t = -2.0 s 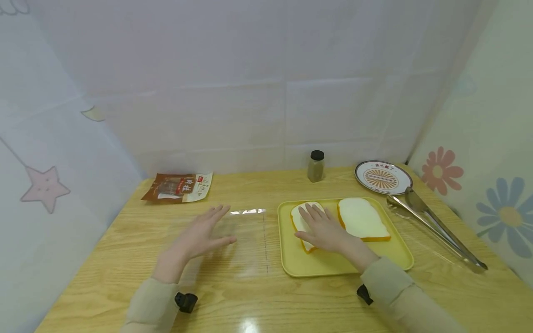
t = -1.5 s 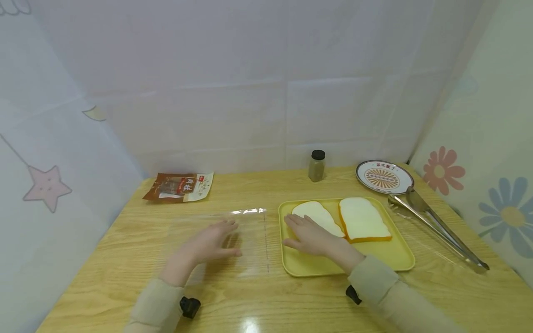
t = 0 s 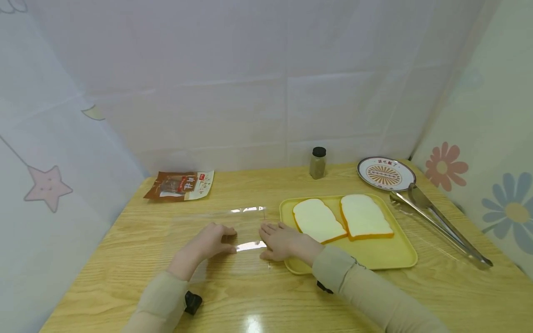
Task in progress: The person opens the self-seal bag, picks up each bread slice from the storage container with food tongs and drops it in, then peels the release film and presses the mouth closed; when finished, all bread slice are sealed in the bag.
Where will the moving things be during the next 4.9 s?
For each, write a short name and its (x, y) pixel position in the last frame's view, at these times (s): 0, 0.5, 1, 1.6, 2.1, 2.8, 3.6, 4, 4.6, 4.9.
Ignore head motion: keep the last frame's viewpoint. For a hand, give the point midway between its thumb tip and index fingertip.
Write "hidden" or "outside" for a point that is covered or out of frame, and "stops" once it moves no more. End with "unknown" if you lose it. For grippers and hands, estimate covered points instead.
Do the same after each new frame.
left hand: (229, 242) (228, 247) (226, 243) (226, 239) (224, 240) (223, 235) (223, 233) (224, 231) (220, 231) (218, 229)

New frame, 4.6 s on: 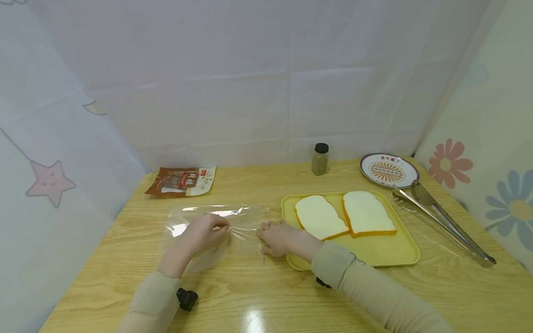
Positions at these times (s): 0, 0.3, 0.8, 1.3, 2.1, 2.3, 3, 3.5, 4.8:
right hand: (251, 242) (254, 244) (248, 236) (238, 233) (242, 237) (241, 236) (235, 239) (238, 237) (238, 244)

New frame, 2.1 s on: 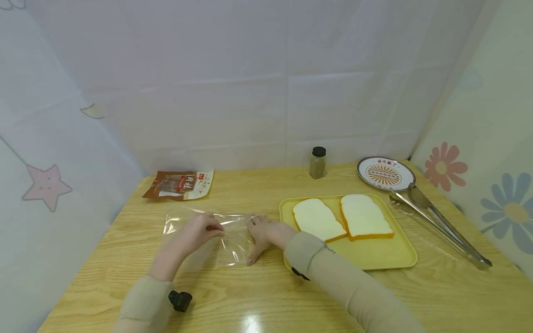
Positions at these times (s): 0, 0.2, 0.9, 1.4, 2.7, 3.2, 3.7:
right hand: (240, 240) (238, 239) (233, 242) (236, 241) (235, 248) (241, 242) (260, 221)

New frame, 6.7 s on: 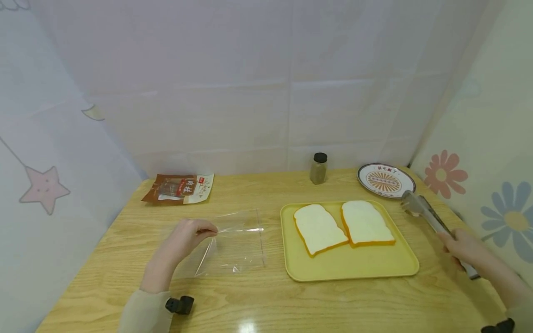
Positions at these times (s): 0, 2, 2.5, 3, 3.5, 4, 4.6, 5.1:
metal food tongs: (438, 228) (418, 285) (409, 279) (404, 272) (399, 265) (396, 259) (400, 258) (404, 253)
right hand: (434, 241) (417, 298) (408, 295) unknown

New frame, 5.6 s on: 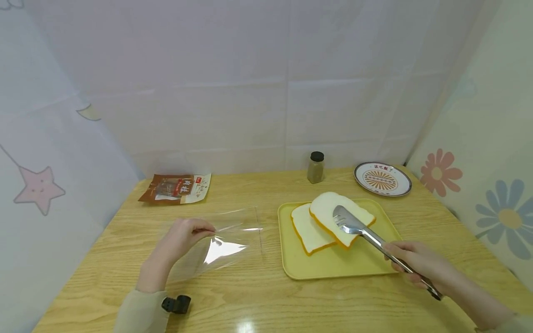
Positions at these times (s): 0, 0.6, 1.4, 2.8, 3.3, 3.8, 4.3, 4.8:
metal food tongs: (383, 247) (343, 242) (319, 239) (295, 236) (287, 238) (278, 237) (268, 239) (261, 240)
white bread slice with orange crust: (341, 218) (298, 226) (274, 233) (253, 239) (245, 241) (236, 241) (227, 242) (220, 243)
right hand: (377, 255) (341, 249) (317, 243) (294, 239) (285, 241) (277, 241) (268, 242) (260, 244)

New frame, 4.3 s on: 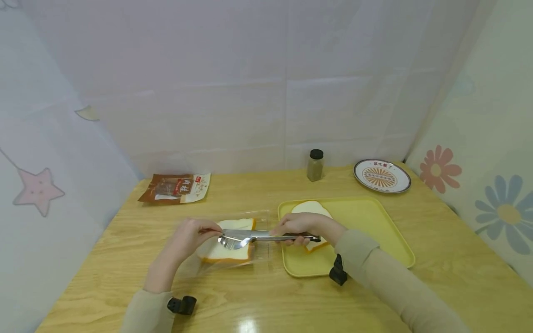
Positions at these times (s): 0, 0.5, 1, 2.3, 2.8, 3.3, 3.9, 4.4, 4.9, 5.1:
metal food tongs: (268, 238) (261, 239) (255, 238) (264, 228) (270, 226) (288, 224) (318, 223) (354, 235) (373, 250) (381, 258)
white bread slice with orange crust: (227, 240) (221, 242) (212, 241) (216, 238) (214, 236) stops
left hand: (215, 234) (215, 234) (213, 232) (204, 228) (201, 226) (202, 226) (205, 227) (203, 227) stops
right hand: (269, 241) (261, 242) (252, 240) (263, 232) (268, 230) (285, 227) (312, 228) (346, 238) (366, 254) (373, 262)

